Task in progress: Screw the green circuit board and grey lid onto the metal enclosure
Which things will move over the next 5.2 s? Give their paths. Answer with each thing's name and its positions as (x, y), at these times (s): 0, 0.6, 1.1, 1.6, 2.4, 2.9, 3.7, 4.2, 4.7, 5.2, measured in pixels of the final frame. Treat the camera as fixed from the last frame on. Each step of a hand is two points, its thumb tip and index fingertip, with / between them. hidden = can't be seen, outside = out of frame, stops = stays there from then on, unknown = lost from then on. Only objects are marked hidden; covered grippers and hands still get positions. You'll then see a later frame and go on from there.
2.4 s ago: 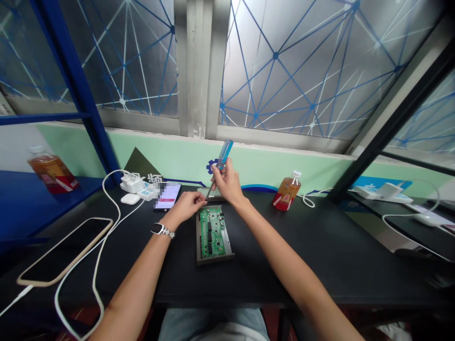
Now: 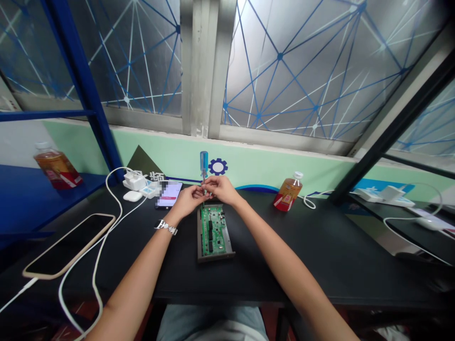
blue-handled screwdriver: (204, 176) (204, 176) (205, 175) (206, 176) (206, 177) (206, 177) (204, 178) (204, 177) (207, 177) (255, 218)
left hand: (210, 197)/(205, 195) (207, 196)/(207, 197) (209, 196)/(206, 193) (207, 195)/(207, 198) (208, 196)/(206, 198) (210, 196)/(209, 198) (209, 196)/(206, 199) (205, 221)/(204, 210) (205, 220)/(204, 212) (204, 214)/(196, 216)
right hand: (202, 187)/(203, 187) (202, 188)/(200, 184) (203, 186)/(205, 185) (202, 184)/(205, 183) (200, 184)/(206, 186) (202, 185)/(203, 187) (203, 178)/(201, 180) (201, 179)/(208, 179) (204, 177)/(211, 177) (242, 206)/(252, 213)

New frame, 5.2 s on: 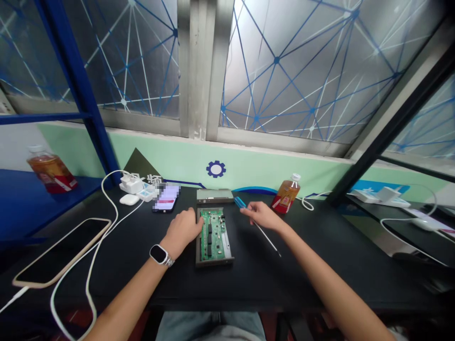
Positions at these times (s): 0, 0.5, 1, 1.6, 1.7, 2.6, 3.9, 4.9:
blue-handled screwdriver: (253, 221) (259, 239) stops
metal enclosure with green circuit board: (214, 237) (215, 236) (214, 235) (216, 224) (217, 220) (209, 215) (209, 216) (214, 208)
grey metal lid: (215, 196) (215, 196) (214, 195) (244, 187) (242, 196) (225, 211) (224, 212) (217, 217)
left hand: (201, 217)/(194, 219) (204, 221)/(198, 225) (204, 220)/(199, 221) (208, 207)/(201, 201) (208, 204)/(202, 199) (209, 202)/(203, 198) (210, 205)/(205, 198) (189, 216)/(187, 219)
right hand: (240, 209)/(250, 216) (247, 226)/(259, 227) (221, 203)/(223, 199) (255, 190)/(246, 198) (251, 195)/(241, 203) (235, 208)/(229, 216) (233, 210)/(230, 217) (234, 224)/(221, 209)

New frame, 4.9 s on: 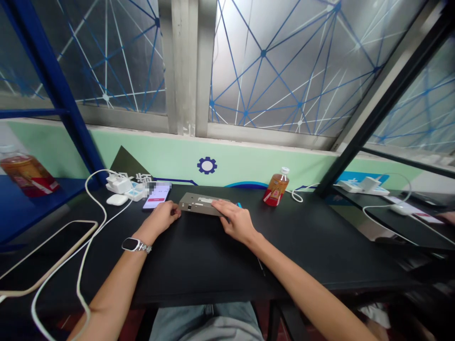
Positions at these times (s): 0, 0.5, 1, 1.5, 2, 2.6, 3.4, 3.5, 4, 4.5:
blue-handled screwdriver: (250, 233) (250, 233) (250, 233) (250, 233) (247, 230) (259, 190) (259, 189) (259, 189) (258, 187) (257, 186)
left hand: (180, 214)/(178, 216) (177, 216)/(177, 218) (187, 202)/(186, 200) (203, 208)/(201, 206) (220, 197)/(218, 198) (214, 201)/(214, 201) stops
right hand: (225, 219)/(211, 204) (224, 217)/(212, 204) (223, 219)/(212, 205) (229, 207)/(227, 201) (240, 220)/(246, 225) (261, 187)/(260, 187) (260, 188)/(259, 189) (260, 188)/(259, 188) (259, 188)/(256, 185) (248, 188)/(242, 186)

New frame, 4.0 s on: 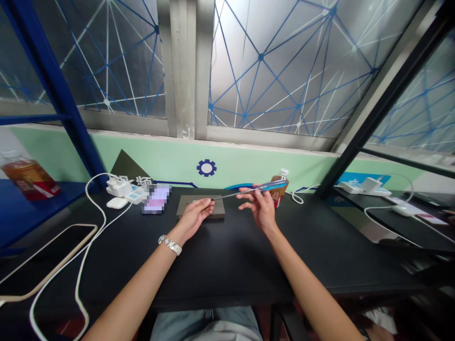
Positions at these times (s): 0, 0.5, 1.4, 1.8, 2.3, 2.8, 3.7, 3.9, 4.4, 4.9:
blue-handled screwdriver: (256, 189) (255, 188) (216, 181) stops
left hand: (211, 201)/(211, 201) (213, 204)/(213, 203) (214, 210)/(216, 211) (215, 209)/(216, 208) (218, 205)/(217, 206) (219, 206)/(217, 200) (217, 202)/(220, 204) stops
right hand: (258, 191)/(255, 187) (246, 190)/(241, 188) (213, 188)/(216, 193) (212, 188)/(217, 193) (210, 190)/(214, 192) (213, 194)/(214, 194) (213, 194)/(211, 192) (213, 193)/(213, 194) (214, 192)/(217, 195) (212, 194)/(209, 191)

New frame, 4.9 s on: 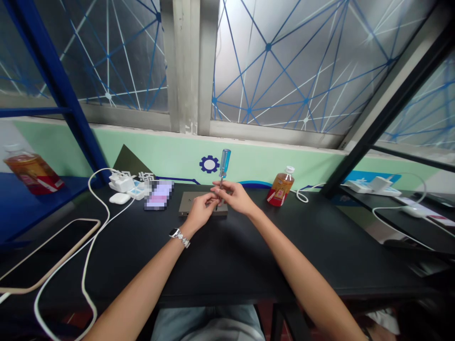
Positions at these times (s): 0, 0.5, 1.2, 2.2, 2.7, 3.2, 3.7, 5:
blue-handled screwdriver: (222, 177) (225, 177) (224, 177) (225, 178) (223, 177) (221, 178) (225, 178) (221, 167)
metal enclosure with green circuit board: (203, 202) (203, 202) (203, 202) (203, 202) (203, 202) (203, 202) (204, 202) (199, 218)
grey metal lid: (215, 214) (215, 214) (215, 214) (215, 214) (215, 214) (215, 214) (218, 214) (199, 239)
left hand: (220, 200)/(222, 201) (223, 200)/(219, 201) (223, 201)/(222, 201) (222, 201)/(226, 200) (222, 202)/(221, 199) (221, 200)/(224, 199) (218, 216)/(218, 189) (216, 207)/(202, 194)
right hand: (215, 191)/(213, 187) (216, 189)/(224, 192) (216, 186)/(224, 188) (215, 178)/(222, 175) (216, 178)/(228, 177) (217, 190)/(221, 191) (217, 187)/(223, 188) (216, 171)/(218, 171)

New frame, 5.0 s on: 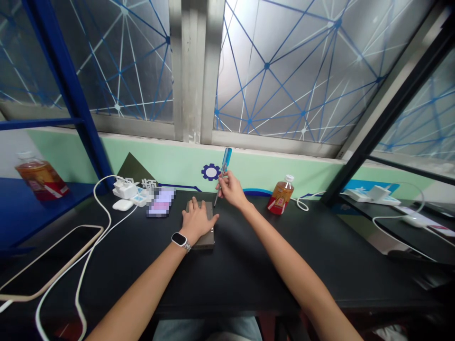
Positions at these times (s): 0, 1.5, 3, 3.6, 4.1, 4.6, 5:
left hand: (218, 215)/(204, 201) (218, 216)/(204, 202) (215, 202)/(218, 201) stops
right hand: (219, 179)/(220, 179) (215, 185)/(215, 187) (215, 186)/(213, 186) (217, 189)/(213, 188) (218, 186)/(214, 187) (217, 189)/(215, 187) (213, 189)/(219, 191)

